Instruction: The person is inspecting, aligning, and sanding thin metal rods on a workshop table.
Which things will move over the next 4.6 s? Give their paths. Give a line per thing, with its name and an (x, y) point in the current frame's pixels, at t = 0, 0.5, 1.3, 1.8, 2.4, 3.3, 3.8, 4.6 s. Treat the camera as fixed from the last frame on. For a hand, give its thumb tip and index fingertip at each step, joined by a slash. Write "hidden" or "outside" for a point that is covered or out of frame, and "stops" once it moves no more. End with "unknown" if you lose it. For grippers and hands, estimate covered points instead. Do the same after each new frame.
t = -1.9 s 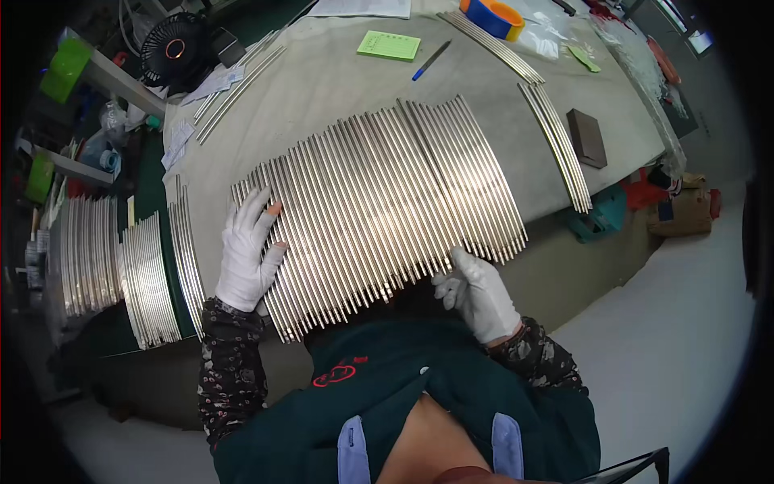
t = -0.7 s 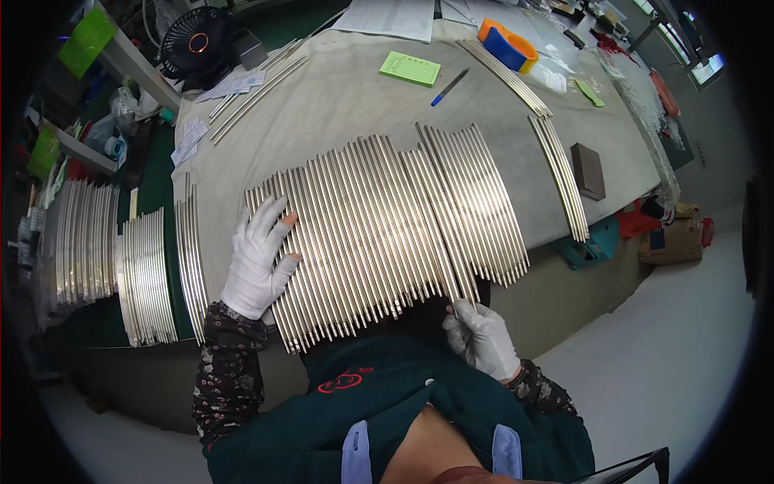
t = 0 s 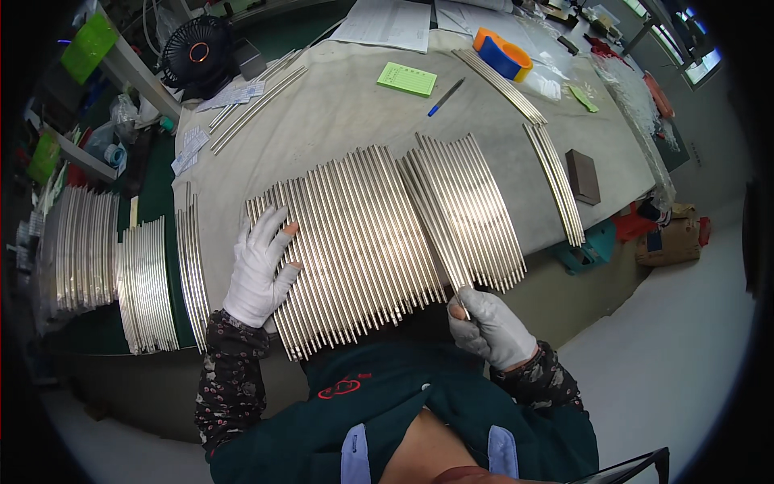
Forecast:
wide row of metal rods: (345, 250) (345, 250) (345, 250) (345, 250) (341, 235) (327, 251) (332, 248) (324, 251)
small bunch of metal rods: (437, 230) (447, 229) (535, 204) (537, 189) stops
handful of metal rods: hidden hidden hidden hidden hidden (401, 237) (331, 257) (327, 259)
left hand: (303, 265)/(291, 224) (300, 264)/(288, 222) (525, 224)/(524, 220) (510, 231)/(509, 199) (406, 337)/(415, 272) (411, 284)/(408, 256) (348, 305)/(354, 304) (345, 305)/(350, 304)
right hand: (460, 286)/(463, 320) (472, 286)/(478, 318) (541, 260)/(534, 286) (558, 240)/(537, 253) (442, 325)/(445, 287) (415, 325)/(415, 312) (410, 328)/(409, 275) (400, 324)/(391, 290)

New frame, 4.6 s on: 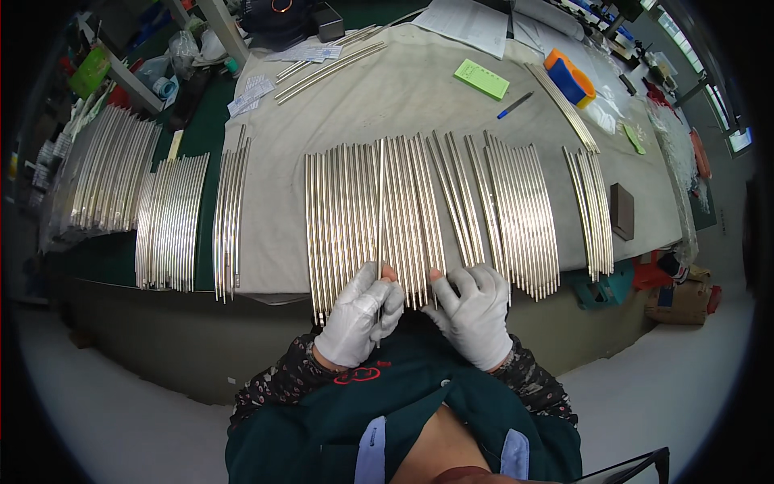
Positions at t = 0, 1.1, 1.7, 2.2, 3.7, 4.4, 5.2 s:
wide row of metal rods: (373, 224) (370, 222) (366, 220) (360, 226) (345, 221) (334, 218) (333, 221)
handful of metal rods: (380, 230) (393, 228) (388, 229) (400, 238) (360, 243) (381, 240) (292, 247)
left hand: (387, 280)/(392, 280) (398, 277)/(401, 278) (394, 276)/(399, 276) (409, 270)/(415, 271) (372, 263)/(379, 279) (401, 277)/(411, 270) (304, 270)/(327, 266)
right hand: (429, 313)/(432, 276) (434, 298)/(433, 297) (437, 293)/(436, 289) (440, 297)/(446, 288) (424, 291)/(403, 269) (413, 342)/(416, 300) (367, 317)/(357, 282)

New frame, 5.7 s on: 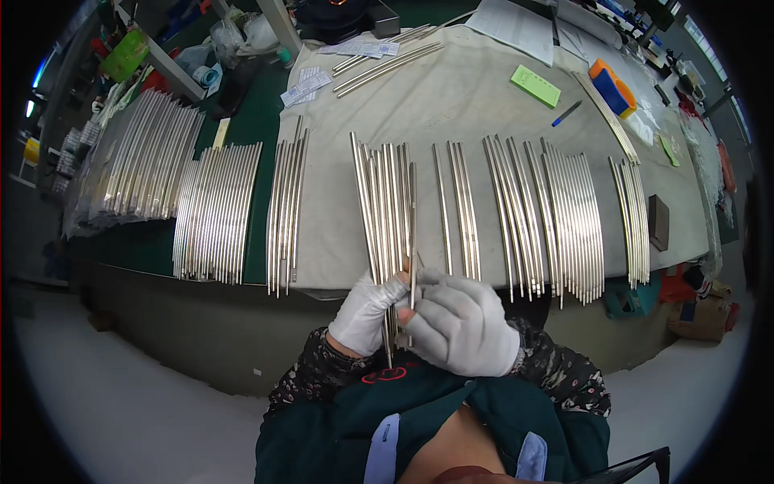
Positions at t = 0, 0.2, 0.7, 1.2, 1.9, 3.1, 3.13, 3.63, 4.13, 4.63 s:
wide row of metal rods: (397, 220) (397, 220) (400, 221) (400, 218) (502, 184) (502, 184) (502, 184) (499, 201) (507, 207) (504, 212)
handful of metal rods: (385, 240) (359, 241) (320, 242) (329, 247) (364, 230) (620, 226) (618, 224) (603, 212) (608, 219) (606, 220)
left hand: (410, 261)/(424, 260) (379, 275)/(394, 251) (347, 267)/(351, 274) (346, 264)/(354, 274) (378, 267)/(390, 241) (580, 257)/(595, 228) (578, 255)/(594, 228) (553, 263)/(573, 234) (584, 242)/(588, 218) (579, 244)/(590, 220)
right hand: (406, 330)/(401, 306) (413, 346)/(412, 292) (407, 337)/(402, 282) (390, 311)/(379, 291) (394, 349)/(383, 308) (605, 270)/(603, 266) (604, 270)/(603, 266) (599, 270)/(612, 261) (617, 244)/(631, 226) (624, 243)/(631, 233)

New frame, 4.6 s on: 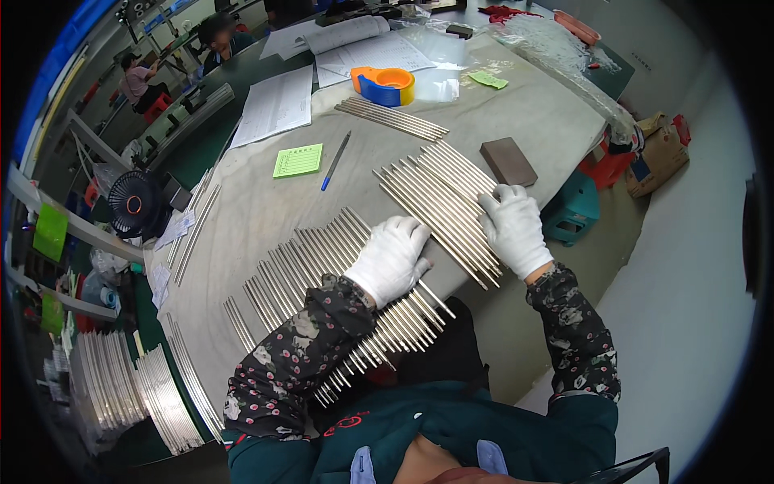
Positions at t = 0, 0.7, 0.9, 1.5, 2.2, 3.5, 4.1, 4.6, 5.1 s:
dark brown sanding block: (508, 162) (518, 130) (523, 135) stops
wide row of metal rods: (336, 290) (333, 291) (333, 291) (333, 291) (333, 291) (316, 320) (312, 319) stops
small bunch of metal rods: (393, 119) (393, 119) (393, 119) (384, 110) (478, 134) (499, 172) stops
left hand: (427, 263)/(423, 233) (418, 272)/(414, 250) (420, 277)/(417, 253) (425, 276)/(421, 253) (420, 274)/(417, 250) (333, 381)/(331, 328) (385, 389)/(347, 334) (352, 415)/(322, 353) (345, 419)/(319, 355)
right hand: (484, 217)/(485, 200) (511, 153)/(517, 124) (460, 127)/(457, 108) (419, 128)/(421, 122) (503, 164)/(511, 161) (371, 368)/(344, 318) (394, 386)/(353, 331) (388, 375)/(353, 321) (386, 378)/(351, 322)

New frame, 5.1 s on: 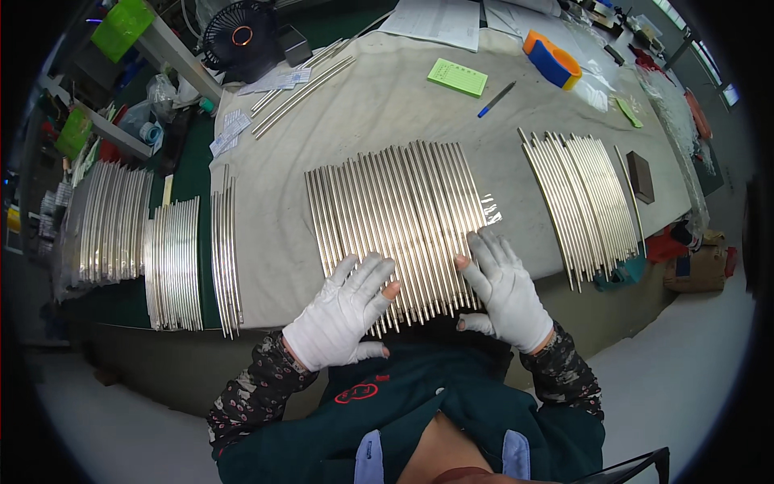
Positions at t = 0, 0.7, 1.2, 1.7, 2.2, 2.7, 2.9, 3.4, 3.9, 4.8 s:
left hand: (385, 357)/(406, 278) (410, 342)/(419, 277) (407, 351)/(407, 275) (407, 342)/(407, 274) (389, 350)/(391, 279) (390, 348)/(393, 277) (403, 343)/(407, 274) (410, 336)/(422, 277) (395, 266)/(405, 201) (410, 254)/(426, 197)
right hand: (453, 329)/(456, 257) (441, 329)/(431, 266) (418, 340)/(418, 272) (421, 336)/(417, 267) (417, 339)/(408, 266) (414, 336)/(405, 267) (429, 333)/(418, 262) (438, 324)/(431, 251) (482, 315)/(500, 304) (462, 326)/(464, 317)

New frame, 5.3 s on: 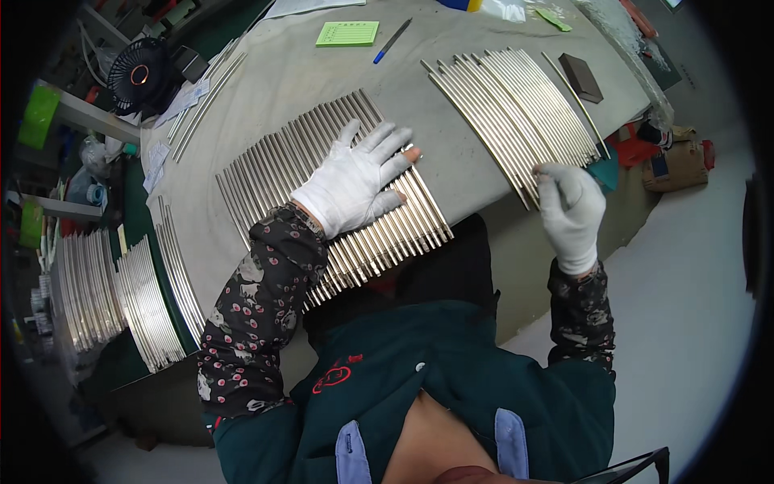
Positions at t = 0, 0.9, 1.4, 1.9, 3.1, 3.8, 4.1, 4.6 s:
dark brown sanding block: (580, 77) (572, 72) (586, 69) (491, 146) (515, 237) (498, 241) (516, 236) (491, 226)
left hand: (401, 199)/(413, 149) (406, 198)/(414, 153) (408, 197)/(418, 153) (417, 191)/(417, 149) (419, 216)/(423, 199) (408, 226)/(422, 211) (448, 208)/(449, 195) (453, 208)/(453, 198)
right hand: (538, 176)/(543, 173) (560, 83)/(584, 74) (578, 83)/(592, 70) (494, 178)/(499, 132) (502, 263)/(512, 217) (489, 270)/(497, 223) (502, 263)/(515, 216) (493, 249)/(493, 203)

